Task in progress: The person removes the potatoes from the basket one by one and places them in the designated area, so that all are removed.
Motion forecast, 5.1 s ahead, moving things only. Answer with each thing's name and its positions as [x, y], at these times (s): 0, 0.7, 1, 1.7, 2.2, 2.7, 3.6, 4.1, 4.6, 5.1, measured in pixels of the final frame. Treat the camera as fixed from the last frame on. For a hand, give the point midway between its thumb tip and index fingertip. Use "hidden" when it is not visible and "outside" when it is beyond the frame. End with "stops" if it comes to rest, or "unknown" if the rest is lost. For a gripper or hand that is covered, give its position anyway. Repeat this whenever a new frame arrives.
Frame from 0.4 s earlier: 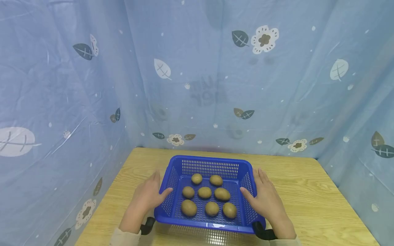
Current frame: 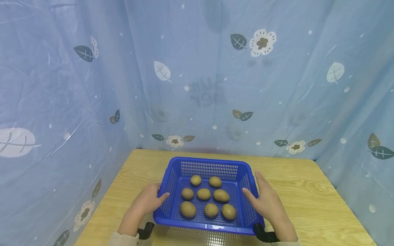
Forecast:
right hand: [253, 180] [255, 181] [255, 181] [251, 177] [244, 176] [238, 171] [229, 163] [224, 161] stops

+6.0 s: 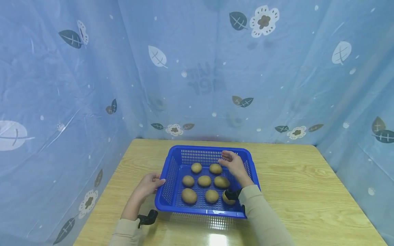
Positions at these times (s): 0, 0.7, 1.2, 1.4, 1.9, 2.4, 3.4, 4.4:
right hand: [222, 156] [221, 160] [220, 164] [220, 165] [220, 167] [220, 167] [219, 169] [218, 170]

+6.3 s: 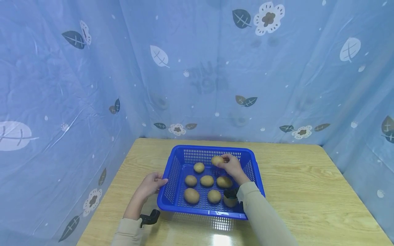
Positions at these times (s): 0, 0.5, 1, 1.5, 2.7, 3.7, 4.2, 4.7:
small oval potato: [217, 161] [218, 158] [220, 155] [221, 153] [230, 150] [246, 146] [264, 147] [277, 151]
right hand: [220, 161] [221, 158] [222, 155] [223, 153] [232, 150] [250, 147] [267, 148] [280, 152]

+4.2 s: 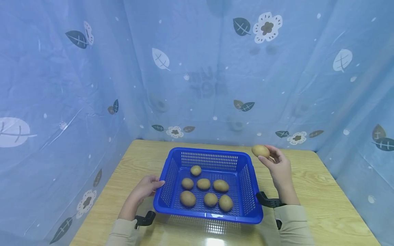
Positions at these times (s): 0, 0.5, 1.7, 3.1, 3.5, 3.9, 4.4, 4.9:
small oval potato: [260, 151] [273, 155] [272, 173] [267, 176] stops
right hand: [264, 151] [276, 156] [275, 172] [271, 176] [270, 176] [271, 176] [271, 176] [275, 176]

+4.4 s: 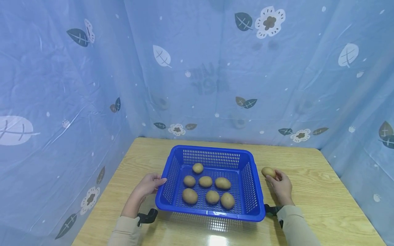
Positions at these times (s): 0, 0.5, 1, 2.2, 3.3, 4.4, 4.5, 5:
right hand: [274, 174] [277, 174] [280, 177] [282, 169] [256, 153] [231, 149] [230, 150] [229, 155]

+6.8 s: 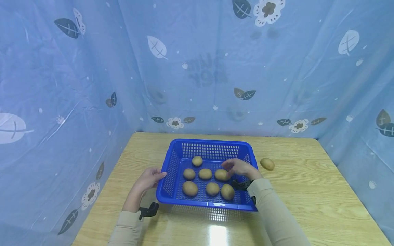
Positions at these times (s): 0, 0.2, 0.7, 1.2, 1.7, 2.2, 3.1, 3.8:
large oval potato: [222, 175] [222, 175] [222, 175] [222, 175] [221, 175] [221, 173] [220, 164] [222, 153]
right hand: [225, 173] [225, 174] [224, 175] [223, 176] [222, 176] [221, 174] [220, 164] [223, 153]

